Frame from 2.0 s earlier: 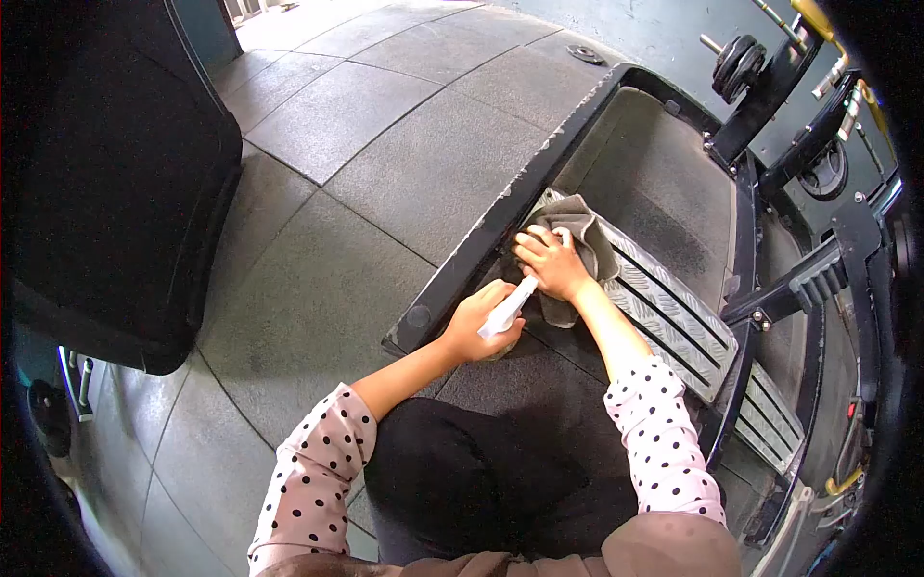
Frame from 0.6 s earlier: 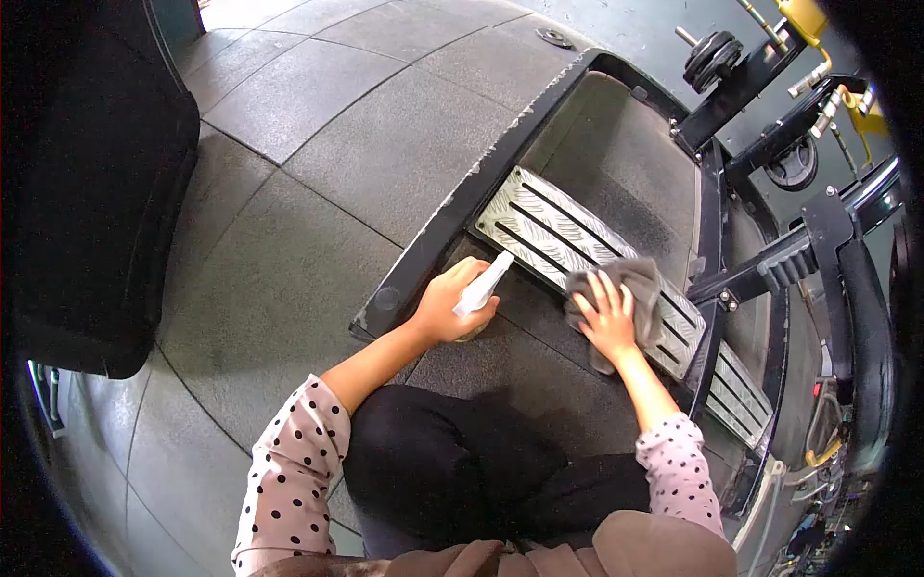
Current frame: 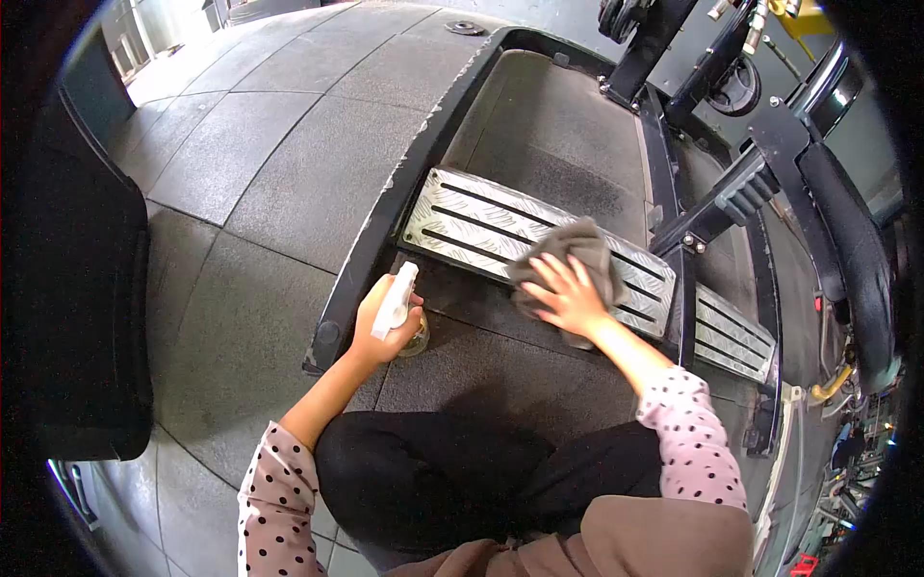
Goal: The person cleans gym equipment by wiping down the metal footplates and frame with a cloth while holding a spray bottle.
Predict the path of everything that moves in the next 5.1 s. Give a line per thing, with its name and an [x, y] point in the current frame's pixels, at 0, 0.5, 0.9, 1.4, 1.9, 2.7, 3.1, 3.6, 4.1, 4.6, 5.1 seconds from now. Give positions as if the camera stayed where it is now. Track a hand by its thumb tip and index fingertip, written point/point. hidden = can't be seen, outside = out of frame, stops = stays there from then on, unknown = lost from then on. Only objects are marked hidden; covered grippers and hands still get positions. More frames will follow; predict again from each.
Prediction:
spray bottle with white nozzle and yellow liquid: [403, 320] [407, 318] [409, 316] [408, 323] [412, 320] [439, 339] [437, 346] [444, 332] [417, 296] [375, 233] [413, 232]
gray-brown cleaning cloth: [570, 274] [587, 274] [482, 214] [635, 281] [630, 318] [696, 302] [633, 333] [627, 334] [637, 241] [529, 249] [539, 256]
left hand: [419, 309]/[413, 290] [425, 312]/[420, 285] [421, 308]/[416, 289] [416, 313]/[413, 289] [428, 293]/[426, 266] [456, 296]/[444, 281] [459, 301]/[445, 288] [467, 285]/[452, 253] [423, 234]/[400, 229] [385, 226]/[355, 222] [422, 228]/[392, 220]
right hand: [540, 316]/[525, 284] [548, 273]/[547, 247] [431, 205]/[434, 176] [611, 247]/[626, 228] [627, 296]/[633, 286] [701, 279]/[708, 290] [687, 273]/[698, 262] [647, 302]/[655, 290] [606, 244]/[616, 235] [460, 255]/[452, 244] [473, 265]/[465, 254]

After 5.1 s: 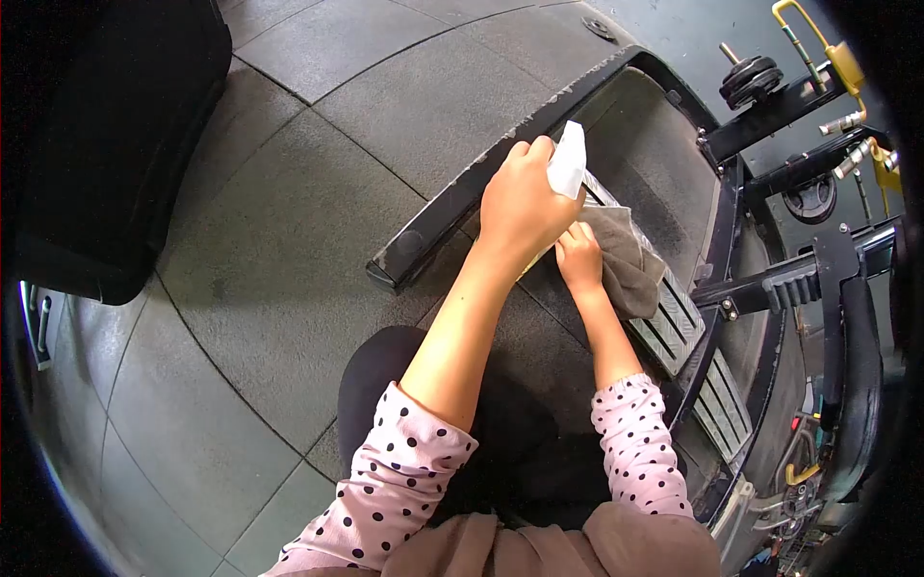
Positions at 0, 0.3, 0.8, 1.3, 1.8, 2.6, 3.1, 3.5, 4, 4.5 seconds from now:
spray bottle with white nozzle and yellow liquid: [560, 185] [549, 197] [549, 205] [546, 204] [555, 198] [553, 204] [550, 201] [536, 205] [536, 200] [545, 185]
gray-brown cleaning cloth: [618, 258] [619, 262] [620, 263] [616, 261] [623, 276] [602, 261] [602, 273] [602, 268] [600, 266] [610, 284]
right hand: [557, 240]/[555, 227] [561, 254]/[560, 241] [560, 252]/[560, 242] [559, 242]/[558, 237] [556, 261]/[564, 239] [543, 238]/[547, 218] [539, 250]/[541, 226] [543, 247]/[547, 222] [544, 246]/[547, 221] [560, 268]/[562, 244]

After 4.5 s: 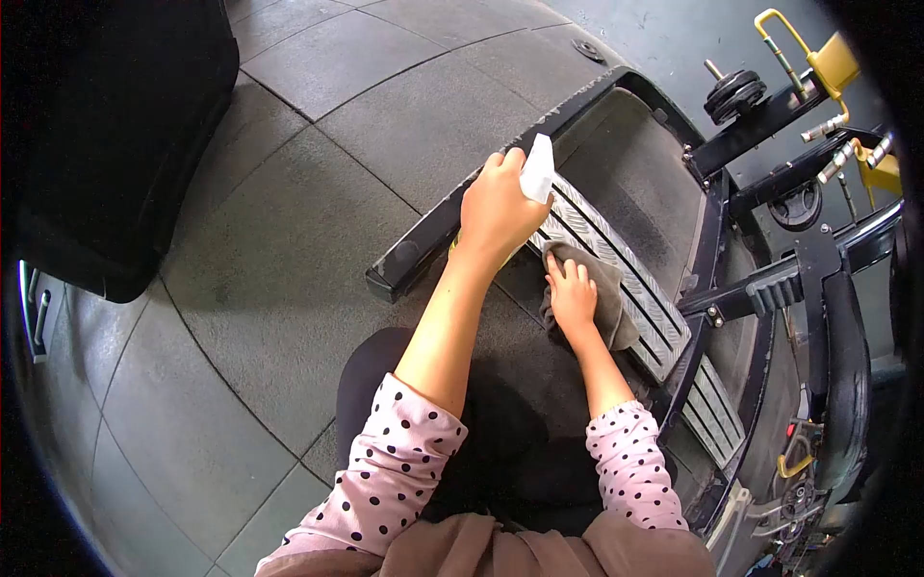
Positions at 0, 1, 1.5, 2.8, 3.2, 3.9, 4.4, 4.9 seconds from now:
gray-brown cleaning cloth: [595, 293] [577, 274] [566, 266] [567, 275] [565, 271] [569, 309] [565, 296] [565, 289]
right hand: [547, 279]/[549, 256] [524, 251]/[526, 228] [514, 240]/[513, 220] [524, 237]/[523, 222] [517, 242]/[515, 225] [562, 286]/[565, 266] [548, 274]/[548, 252] [540, 260]/[543, 238]

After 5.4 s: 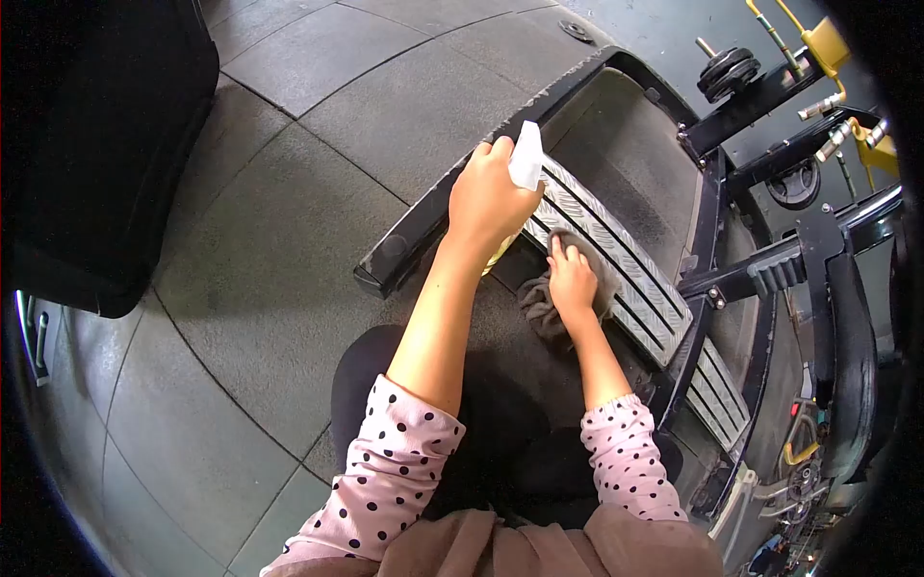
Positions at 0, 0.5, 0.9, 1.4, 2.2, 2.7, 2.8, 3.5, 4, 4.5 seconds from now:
spray bottle with white nozzle and yellow liquid: [517, 193] [517, 190] [513, 202] [513, 202] [524, 194] [525, 195] [519, 201] [515, 203] [516, 206] [505, 218]
right hand: [548, 261]/[554, 239] [550, 269]/[556, 248] [564, 286]/[565, 261] [562, 281]/[563, 258] [561, 277]/[563, 256] [558, 271]/[561, 252] [556, 265]/[559, 246] [563, 288]/[565, 265] [562, 284]/[564, 262] [560, 276]/[560, 254]

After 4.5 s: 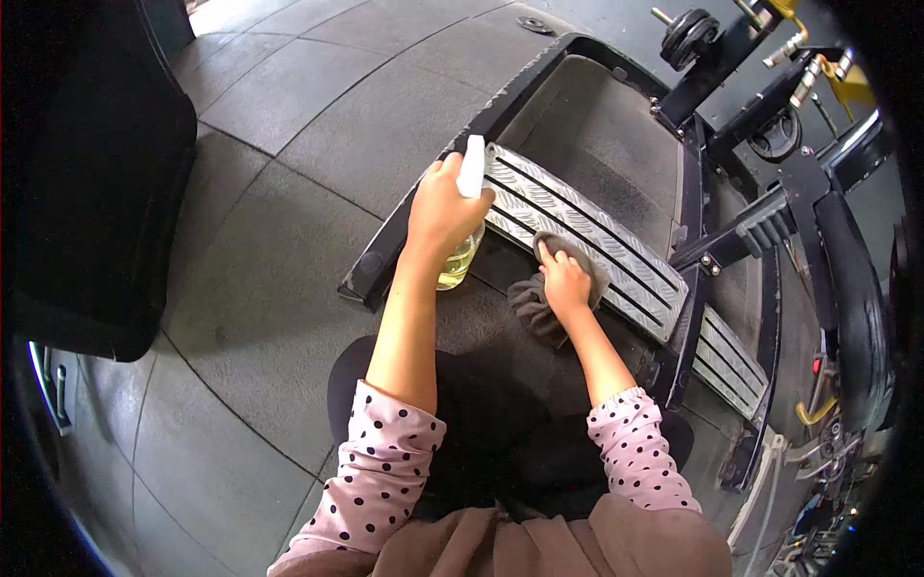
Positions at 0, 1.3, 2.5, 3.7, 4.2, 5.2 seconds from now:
spray bottle with white nozzle and yellow liquid: [463, 219] [550, 312] [560, 307] [566, 315] stops
gray-brown cleaning cloth: [552, 290] [736, 329] [614, 300] [606, 306] stops
left hand: [484, 190]/[463, 170] [555, 299]/[550, 281] [565, 301]/[558, 281] stops
right hand: [541, 267]/[538, 246] [747, 300]/[755, 289] [584, 270]/[589, 251] [587, 272]/[587, 256] [589, 275]/[589, 260] [591, 277]/[590, 264]

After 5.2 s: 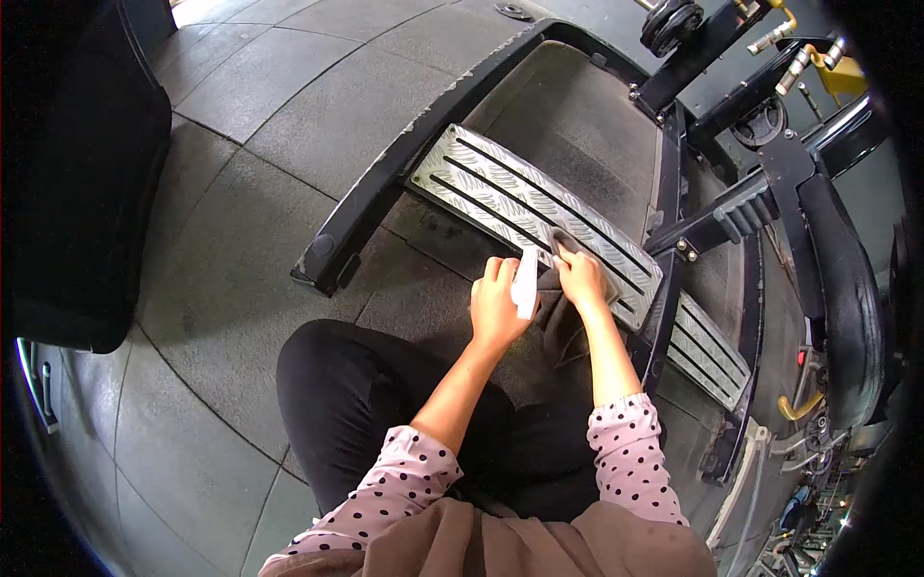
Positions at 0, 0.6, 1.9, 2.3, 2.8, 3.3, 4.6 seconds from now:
right hand: [556, 260]/[555, 247] [555, 258]/[556, 244] [550, 250]/[553, 239] [557, 258]/[558, 245] [553, 256]/[555, 242] [550, 240]/[552, 227] [553, 255]/[556, 243]

